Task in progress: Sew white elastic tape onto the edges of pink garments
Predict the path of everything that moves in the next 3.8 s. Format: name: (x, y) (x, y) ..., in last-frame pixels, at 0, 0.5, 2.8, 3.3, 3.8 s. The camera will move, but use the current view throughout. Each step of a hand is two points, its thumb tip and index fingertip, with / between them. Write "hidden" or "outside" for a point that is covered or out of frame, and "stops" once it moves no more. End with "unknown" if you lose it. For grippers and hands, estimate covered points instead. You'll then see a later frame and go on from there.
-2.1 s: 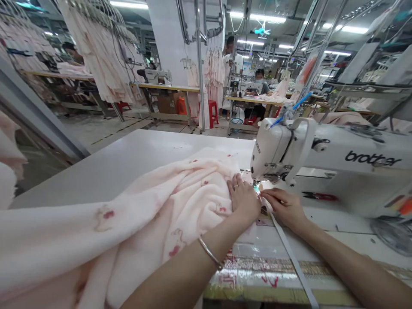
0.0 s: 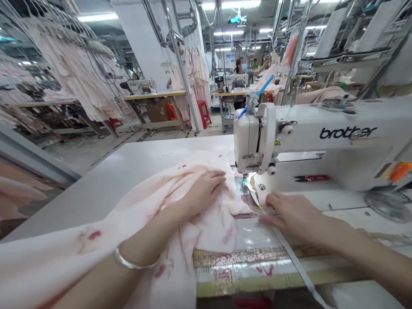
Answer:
pink printed garment: (151, 219) (155, 208) (177, 209) (182, 208) (177, 208)
white elastic tape: (278, 233) (267, 214) hidden hidden (251, 215)
left hand: (221, 184)/(227, 182) (230, 177)/(231, 174) (246, 202)/(241, 180) (242, 203)/(242, 184) (245, 225)/(250, 215)
right hand: (260, 213)/(269, 211) (279, 223)/(280, 232) unknown

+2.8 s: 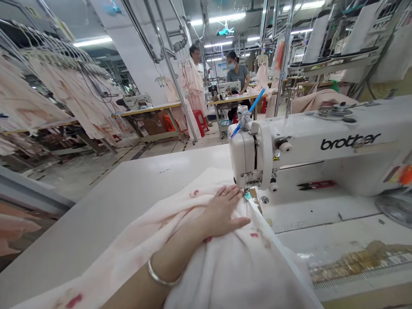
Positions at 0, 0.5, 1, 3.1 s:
pink printed garment: (177, 236) (182, 234) (176, 237) (187, 219)
white elastic tape: hidden hidden (257, 239) (252, 216)
left hand: (250, 220)/(243, 194) (246, 221)/(244, 199) (252, 250)/(256, 236) (230, 243)/(241, 229)

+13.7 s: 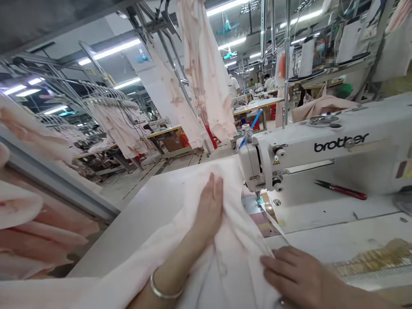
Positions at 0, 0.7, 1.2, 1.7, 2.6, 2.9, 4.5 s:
pink printed garment: (206, 245) (204, 240) (202, 235) (214, 218) (216, 213) (215, 213) (219, 220)
white elastic tape: (276, 227) (276, 227) (276, 227) (264, 208) (262, 203) (262, 204) (268, 216)
left hand: (214, 201)/(220, 180) (244, 208)/(248, 201) (261, 243)/(264, 221) (256, 225)/(263, 211) (251, 212)/(258, 204) (251, 207)/(256, 202) unknown

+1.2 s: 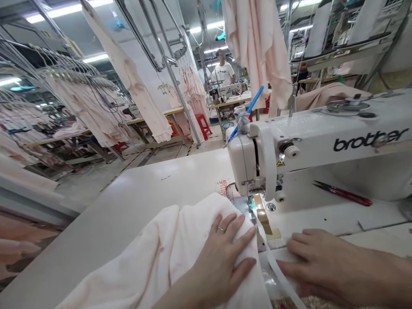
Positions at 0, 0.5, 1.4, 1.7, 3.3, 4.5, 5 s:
pink printed garment: (177, 253) (194, 231) (197, 223) (196, 223) (200, 231) (198, 224) (193, 223)
white elastic tape: (270, 256) (260, 223) (257, 215) (257, 215) (264, 231) (261, 224) (260, 226)
left hand: (252, 262)/(257, 232) (247, 236)/(255, 218) (242, 220)/(250, 210) (242, 213)/(248, 207) unknown
right hand: (301, 282)/(280, 268) (277, 249)/(260, 253) (270, 236)/(265, 245) (273, 239)/(266, 247) (282, 289)/(270, 257) (277, 278)/(264, 248) (277, 274)/(266, 247)

